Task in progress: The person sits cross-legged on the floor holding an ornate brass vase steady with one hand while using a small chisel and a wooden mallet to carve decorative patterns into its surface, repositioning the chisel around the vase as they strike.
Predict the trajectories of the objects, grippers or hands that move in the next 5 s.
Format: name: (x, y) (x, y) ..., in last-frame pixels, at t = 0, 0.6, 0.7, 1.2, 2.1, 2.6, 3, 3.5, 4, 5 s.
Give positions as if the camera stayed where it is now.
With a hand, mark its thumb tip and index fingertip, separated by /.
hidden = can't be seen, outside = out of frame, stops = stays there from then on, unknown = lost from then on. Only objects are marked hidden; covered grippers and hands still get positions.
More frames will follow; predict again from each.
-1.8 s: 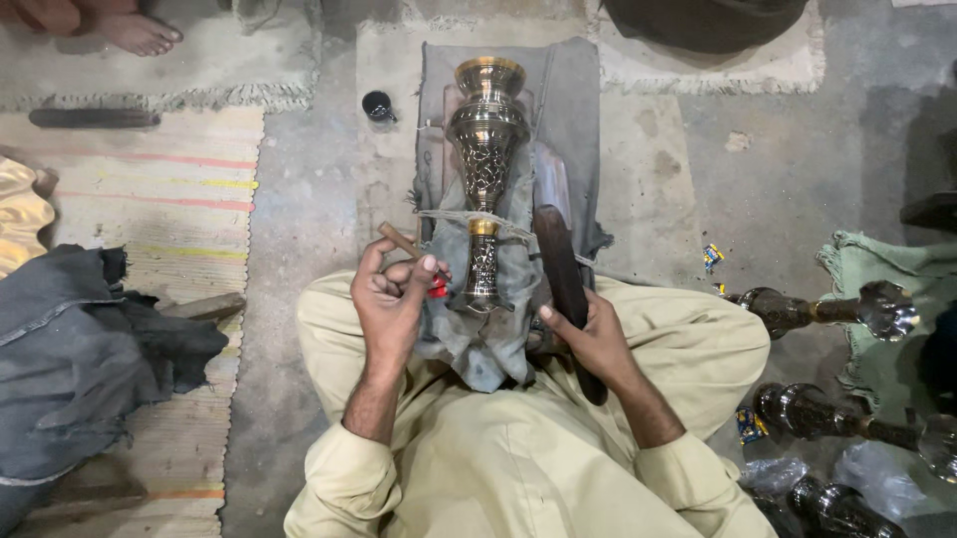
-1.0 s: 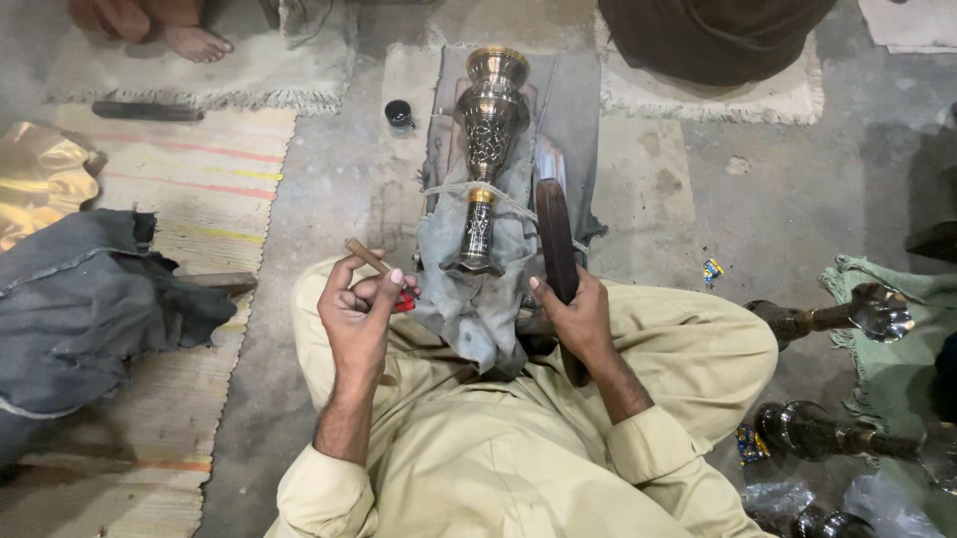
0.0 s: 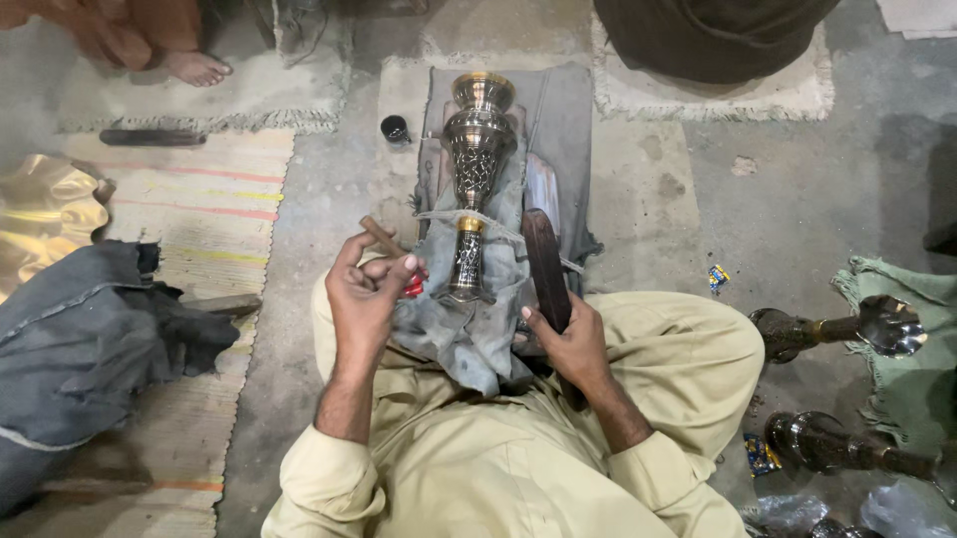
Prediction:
small chisel: (386, 241) (460, 235) (462, 236) (467, 230) (475, 229) (477, 231) (481, 235) (477, 242) (485, 236) (475, 232)
dark wooden mallet stick: (552, 299) (616, 268) (605, 250) (589, 144) (586, 120) (608, 123) (608, 124) (603, 124) (628, 130) (584, 126)
left hand: (411, 261)/(393, 235) (476, 245)/(450, 222) (480, 246)/(454, 224) (485, 242)/(458, 222) (488, 247)/(466, 219) (492, 250)/(468, 224) (491, 250)/(470, 225) (484, 250)/(466, 229) (491, 254)/(476, 226) (490, 251)/(469, 222)
right hand: (527, 312)/(540, 317) (589, 291)/(587, 269) (583, 276)/(589, 248) (582, 151)/(574, 142) (578, 133)/(569, 109) (593, 137)/(582, 125) (587, 142)/(575, 117) (595, 143)/(576, 126) (606, 142)/(595, 124) (602, 147)/(582, 123)

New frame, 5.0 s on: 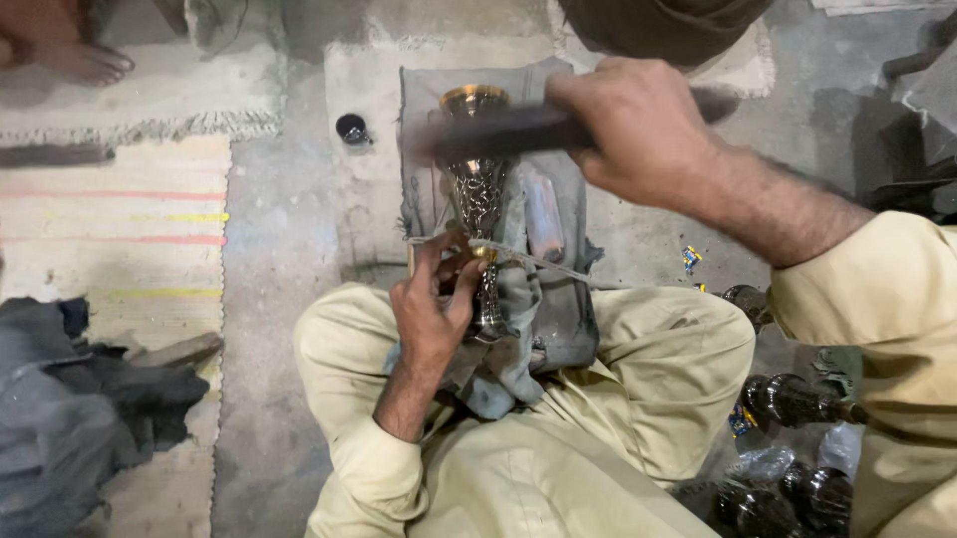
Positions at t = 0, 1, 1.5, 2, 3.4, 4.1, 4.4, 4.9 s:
small chisel: (461, 242) (469, 232) (465, 226) (468, 222) (414, 225) (409, 249) (457, 238) (471, 241)
dark wooden mallet stick: (571, 126) (604, 177) (599, 136) (590, 98) (595, 191) (520, 288) (559, 283) (586, 184)
left hand: (478, 260)/(453, 232) (476, 255)/(460, 215) (474, 251)/(456, 208) (480, 251)/(462, 205) (442, 246)/(423, 216) (434, 273)/(417, 240) (470, 262)/(453, 222) (481, 268)/(461, 225)
right hand: (590, 147)/(569, 123) (603, 195)/(591, 165) (603, 160)/(588, 128) (591, 152)/(592, 126) (597, 220)/(588, 183) (506, 327)/(517, 313) (540, 304)/(535, 286) (578, 209)/(583, 197)

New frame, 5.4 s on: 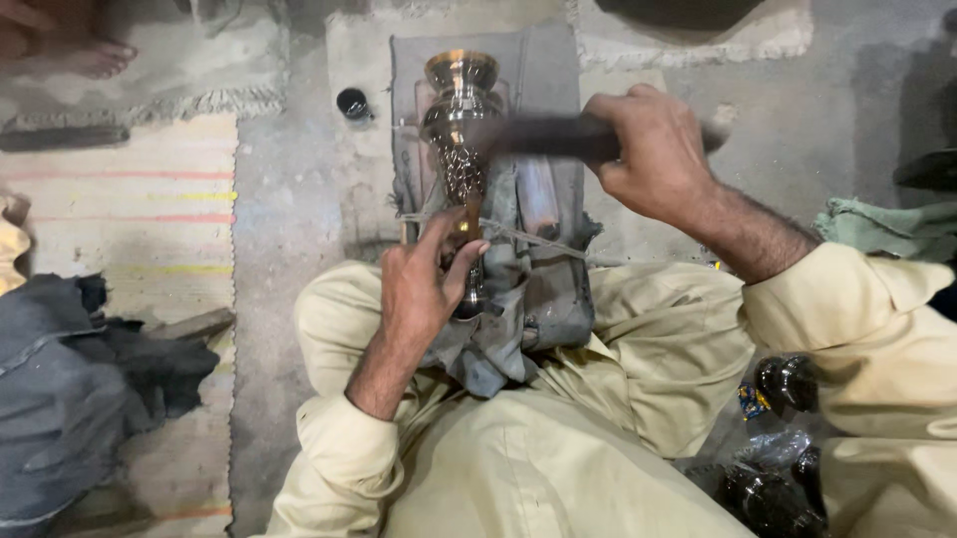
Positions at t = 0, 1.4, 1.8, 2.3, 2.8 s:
small chisel: (473, 218) (451, 219) (471, 221) stops
dark wooden mallet stick: (601, 138) (622, 145) (604, 160) (603, 141) (610, 142)
right hand: (597, 153)/(594, 132) (621, 161)/(599, 140) (605, 163)/(595, 153) (588, 161)/(598, 139) (603, 158)/(614, 133)

